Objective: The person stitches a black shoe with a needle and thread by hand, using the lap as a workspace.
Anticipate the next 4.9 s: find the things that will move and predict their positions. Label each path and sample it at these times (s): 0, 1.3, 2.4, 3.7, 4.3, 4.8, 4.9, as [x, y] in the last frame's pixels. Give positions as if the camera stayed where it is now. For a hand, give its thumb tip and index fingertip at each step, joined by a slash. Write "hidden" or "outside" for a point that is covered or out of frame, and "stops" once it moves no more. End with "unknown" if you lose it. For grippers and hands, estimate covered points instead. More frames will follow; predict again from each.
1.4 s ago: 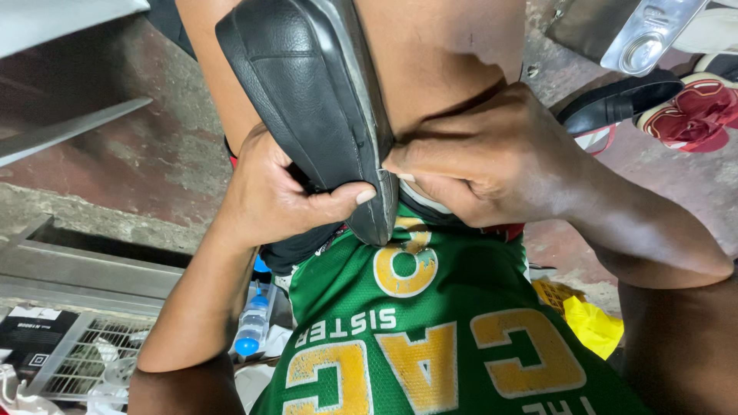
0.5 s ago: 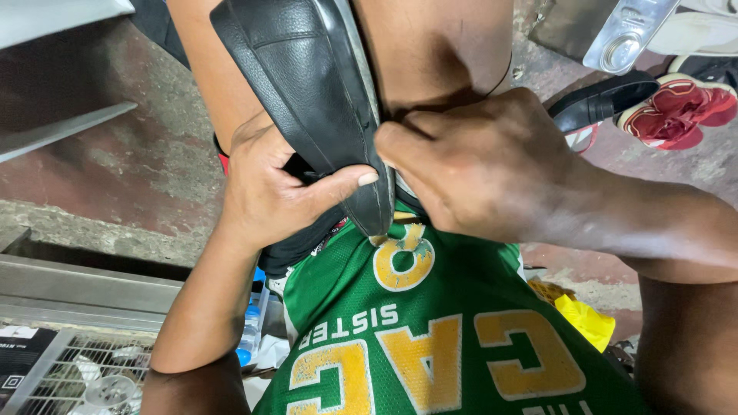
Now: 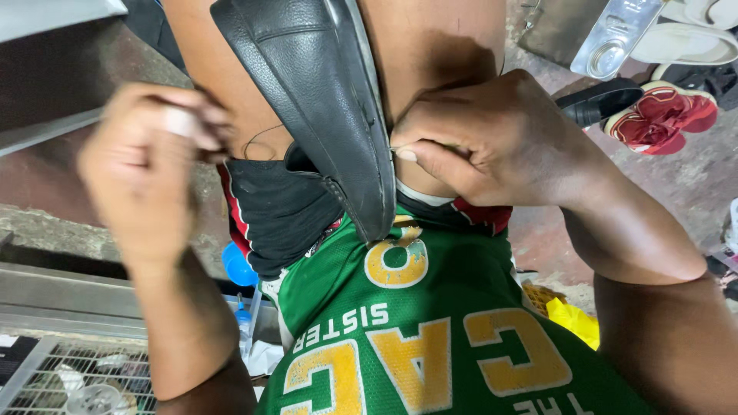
black leather loafer: [319, 104] [329, 94] [324, 88] [327, 61] [318, 58] [319, 60] [318, 65]
stitching awl needle with wooden handle: [394, 149] [401, 149] hidden [470, 162] [461, 133] [448, 145] [508, 91]
black sewing thread: [256, 141] [507, 74] [498, 65] [446, 115] [414, 127] [387, 143] [430, 114]
left hand: [186, 119]/[202, 136] [326, 142]/[330, 142] [332, 150]/[319, 152] [384, 155]/[411, 84] [363, 148]/[397, 93] [432, 190]/[438, 50] [426, 193]/[429, 48]
right hand: [406, 146]/[408, 145] [426, 155]/[410, 142] [405, 161]/[463, 146] [444, 181]/[443, 171] [430, 157]/[426, 112] [421, 140]/[432, 128] [488, 83]/[499, 85]

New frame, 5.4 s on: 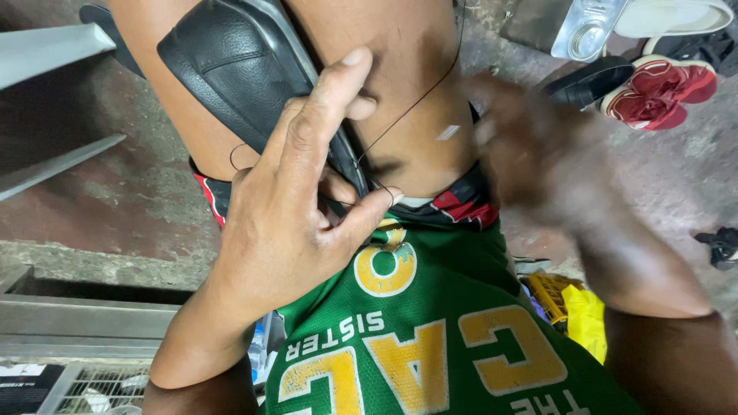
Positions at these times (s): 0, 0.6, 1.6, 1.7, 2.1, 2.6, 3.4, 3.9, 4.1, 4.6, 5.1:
black leather loafer: [263, 95] [281, 115] [292, 111] [283, 110] [294, 110] [296, 107] [300, 115] [286, 113] stops
stitching awl needle with wooden handle: [461, 129] [427, 166] [415, 162] [420, 162] [377, 125] [462, 139] [459, 153] [457, 159] [414, 166] [359, 149] [363, 156]
black sewing thread: [404, 115] [387, 142] [388, 126] [386, 122] [444, 65] [404, 130] [417, 54] [405, 80] stops
left hand: [388, 199]/[353, 55] [267, 147]/[274, 139] [301, 160]/[289, 153] [309, 176]/[307, 158] [307, 154]/[299, 154] [313, 158]/[313, 149] [316, 178]/[312, 159] [314, 156]/[315, 139] [318, 161]/[321, 147] [324, 158]/[322, 140] [343, 183]/[329, 145]
right hand: [488, 131]/[473, 113] [403, 184]/[393, 114] [374, 200]/[394, 72] [391, 209]/[399, 83] [369, 203]/[375, 109] [437, 111]/[432, 138] [372, 105]/[371, 128] [413, 140]/[393, 127] [394, 169]/[370, 144] [408, 157]/[368, 138] [393, 156]/[367, 149]

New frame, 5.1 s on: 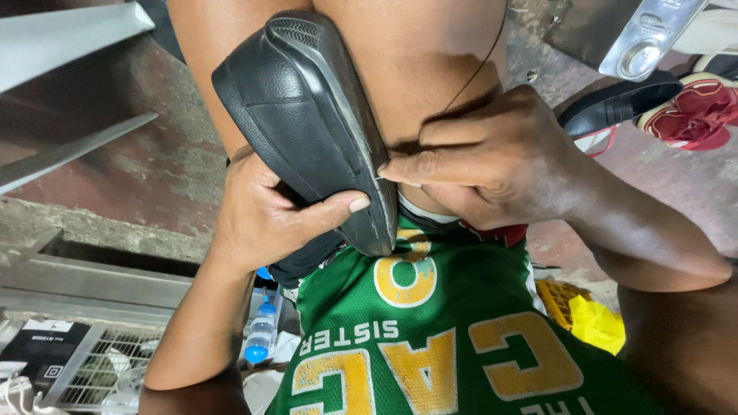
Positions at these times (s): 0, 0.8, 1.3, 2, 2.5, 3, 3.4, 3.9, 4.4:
black leather loafer: [311, 127] [315, 123] [316, 124] [338, 126] [320, 117] [316, 123] [311, 121] [316, 124] [303, 117]
stitching awl needle with wooden handle: [383, 176] [386, 170] [389, 167] [452, 138] [387, 160] [380, 164] [382, 165] [420, 160] [453, 156]
black sewing thread: [470, 81] [470, 81] [478, 63] [410, 155] [471, 68] [459, 73] [455, 69] [479, 71] [415, 137]
left hand: [361, 201]/[348, 162] [365, 193]/[335, 146] [239, 171]/[251, 188] [308, 169]/[301, 162] [276, 140]/[301, 134] [323, 172]/[330, 163] [324, 174]/[330, 170] [313, 179]/[303, 176] [336, 177]/[279, 159]
right hand: [414, 178]/[387, 170] [454, 187]/[398, 160] [407, 167]/[398, 162] [417, 152]/[411, 141] [405, 160]/[391, 153] [417, 176]/[395, 160] [407, 177]/[409, 168] [395, 168]/[459, 155] [456, 164]/[521, 154]

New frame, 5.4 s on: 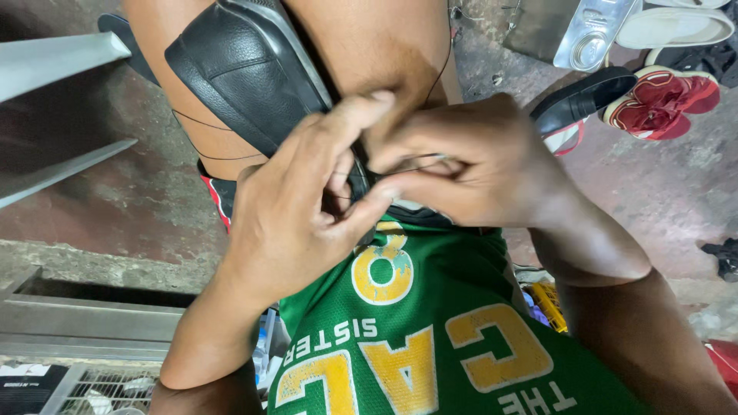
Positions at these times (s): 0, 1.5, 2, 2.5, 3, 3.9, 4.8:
black leather loafer: [265, 98] [280, 122] [277, 116] [293, 119] [286, 119] [272, 112] [291, 132]
stitching awl needle with wooden handle: [436, 161] [392, 166] [390, 158] [431, 167] [456, 125] hidden [403, 176]
black sewing thread: [436, 83] [421, 82] [232, 155] [392, 131] [391, 141] [399, 64] [195, 130]
left hand: [386, 195]/[376, 92] [272, 164]/[230, 202] [157, 144]/[141, 146] [305, 169]/[291, 166] [276, 168]/[284, 157] [314, 164]/[285, 172] [296, 173]/[296, 139]
right hand: [392, 181]/[398, 173] [341, 206]/[352, 120] [340, 198]/[348, 106] [387, 207]/[390, 85] [413, 133]/[426, 146] [302, 150]/[333, 152] [389, 176]/[360, 153]

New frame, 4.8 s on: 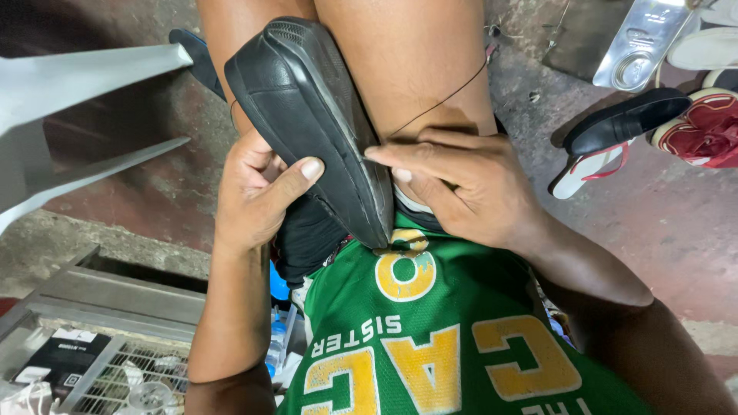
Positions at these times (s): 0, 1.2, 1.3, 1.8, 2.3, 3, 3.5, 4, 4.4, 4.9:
black leather loafer: [314, 127] [320, 125] [319, 125] [309, 120] [323, 120] [318, 122] [320, 123] [317, 123] [315, 119] [305, 97]
stitching awl needle with wooden handle: [415, 173] [379, 157] [377, 156] [379, 148] [423, 126] [373, 144] [371, 144] [388, 148] [398, 150] [421, 145]
black sewing thread: [436, 104] [436, 104] [436, 104] [436, 104] [381, 143] [461, 79] [456, 80] [464, 77] [396, 141] [407, 133]
left hand: [315, 165]/[318, 133] [355, 179]/[344, 153] [356, 181]/[344, 154] [166, 156]/[181, 160] [313, 162]/[301, 162] [306, 138]/[312, 153] [317, 154]/[307, 178] [315, 158]/[312, 175] [314, 155]/[305, 161] [400, 164]/[372, 143]
right hand: [402, 173]/[375, 148] [402, 155]/[385, 150] [401, 154]/[390, 153] [396, 150]/[387, 144] [394, 134]/[385, 132] [391, 154]/[378, 139] [388, 154]/[379, 143] [376, 163]/[429, 147] [418, 146]/[477, 137] [424, 152]/[479, 136]

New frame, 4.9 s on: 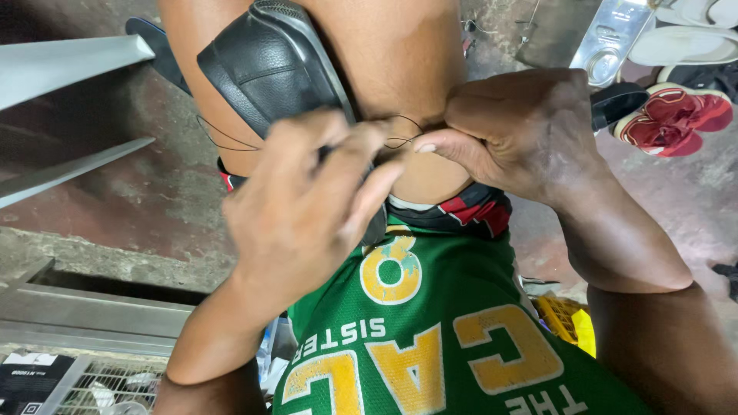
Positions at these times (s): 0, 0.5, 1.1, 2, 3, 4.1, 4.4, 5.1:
black leather loafer: [286, 98] [286, 98] [285, 100] [309, 122] [296, 114] [294, 113] [295, 101] [311, 115]
stitching awl needle with wooden handle: [413, 141] [438, 167] [432, 81] [443, 138] [393, 145] [449, 128] [462, 119] [496, 96]
black sewing thread: [398, 129] [382, 162] [391, 116] [400, 137] [248, 164] [379, 135] [402, 35] [418, 87]
left hand: [394, 162]/[365, 142] [333, 158]/[323, 99] [386, 185]/[342, 69] [254, 148]/[248, 132] [177, 142]/[162, 201] [286, 161]/[284, 153] [315, 158]/[297, 167] [295, 179]/[299, 154]
right hand: [416, 148]/[471, 129] [400, 185]/[405, 172] [419, 89]/[436, 85] [431, 134]/[405, 93] [340, 177]/[355, 92] [393, 133]/[412, 136] [312, 142]/[333, 148] [492, 37]/[479, 66]

